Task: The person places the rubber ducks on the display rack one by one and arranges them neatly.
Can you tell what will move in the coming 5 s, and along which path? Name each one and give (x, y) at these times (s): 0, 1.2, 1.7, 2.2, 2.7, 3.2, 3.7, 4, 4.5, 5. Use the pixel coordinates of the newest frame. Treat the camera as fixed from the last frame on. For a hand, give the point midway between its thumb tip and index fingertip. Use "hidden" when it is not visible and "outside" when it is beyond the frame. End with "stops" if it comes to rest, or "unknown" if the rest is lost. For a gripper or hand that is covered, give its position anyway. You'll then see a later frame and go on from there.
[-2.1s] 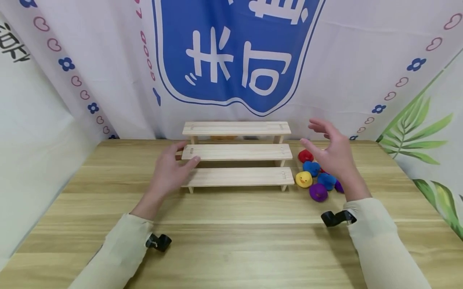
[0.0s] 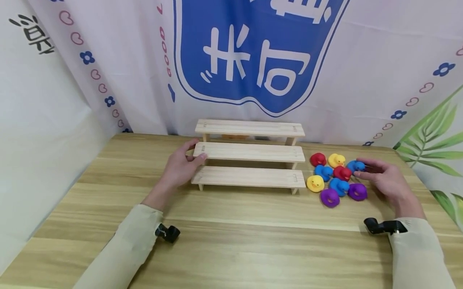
blue rubber duck: (356, 167) (353, 153) (341, 147) (330, 142) (317, 139) (305, 139) (291, 141) (277, 141) (258, 135) (241, 132)
right hand: (348, 164) (344, 151) (331, 145) (321, 140) (310, 138) (297, 139) (282, 141) (268, 139) (250, 135) (232, 131)

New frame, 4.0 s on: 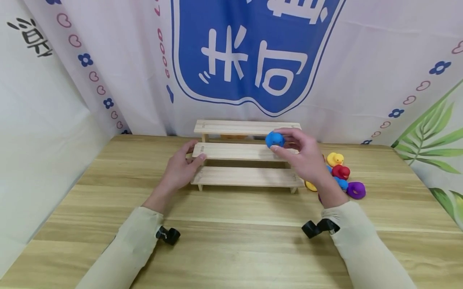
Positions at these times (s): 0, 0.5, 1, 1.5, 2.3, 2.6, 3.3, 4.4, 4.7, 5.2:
blue rubber duck: (275, 140) (257, 135) (239, 132) (224, 128) (215, 124) stops
right hand: (267, 139) (248, 135) (231, 132) (214, 126) (205, 123) (205, 122) (204, 120) (216, 120) (223, 121) (237, 123)

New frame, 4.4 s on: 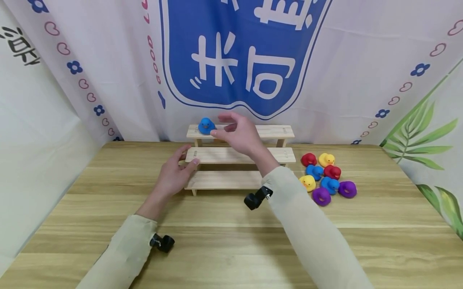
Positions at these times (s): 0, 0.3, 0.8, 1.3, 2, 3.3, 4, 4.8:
right hand: (208, 124) (215, 125) (229, 127) (246, 132) (274, 137) (317, 143) (323, 152) (321, 155)

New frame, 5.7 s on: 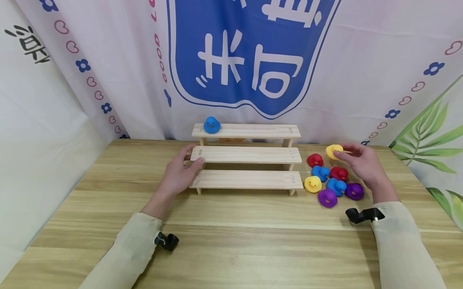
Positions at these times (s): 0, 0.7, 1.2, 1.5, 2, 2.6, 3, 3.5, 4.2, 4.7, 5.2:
yellow rubber duck: (334, 151) (325, 147) (322, 142) (319, 140) (315, 137) (303, 136) (293, 133) (276, 129) (254, 125) (246, 125) (245, 126)
right hand: (329, 147) (318, 141) (315, 136) (311, 135) (309, 130) (297, 132) (286, 129) (268, 124) (247, 122) (238, 121) (237, 122)

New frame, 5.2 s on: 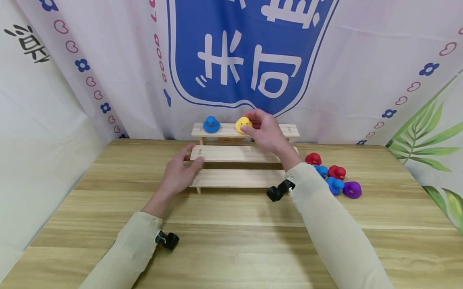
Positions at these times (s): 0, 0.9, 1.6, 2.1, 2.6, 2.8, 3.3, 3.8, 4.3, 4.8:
right hand: (236, 122) (237, 121) (256, 118) (281, 123) (301, 130) (304, 134) (311, 144) (308, 152) (306, 154) (306, 155)

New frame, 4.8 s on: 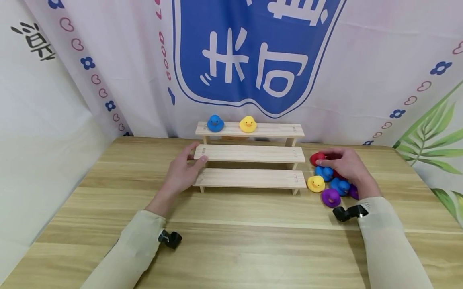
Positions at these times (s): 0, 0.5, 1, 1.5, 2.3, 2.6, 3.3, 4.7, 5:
red rubber duck: (318, 159) (318, 158) (322, 148) (320, 138) (315, 126) (311, 126) (294, 125) (283, 125) (284, 125)
right hand: (311, 156) (311, 153) (316, 143) (314, 134) (310, 121) (306, 121) (287, 120) (280, 121) (289, 121)

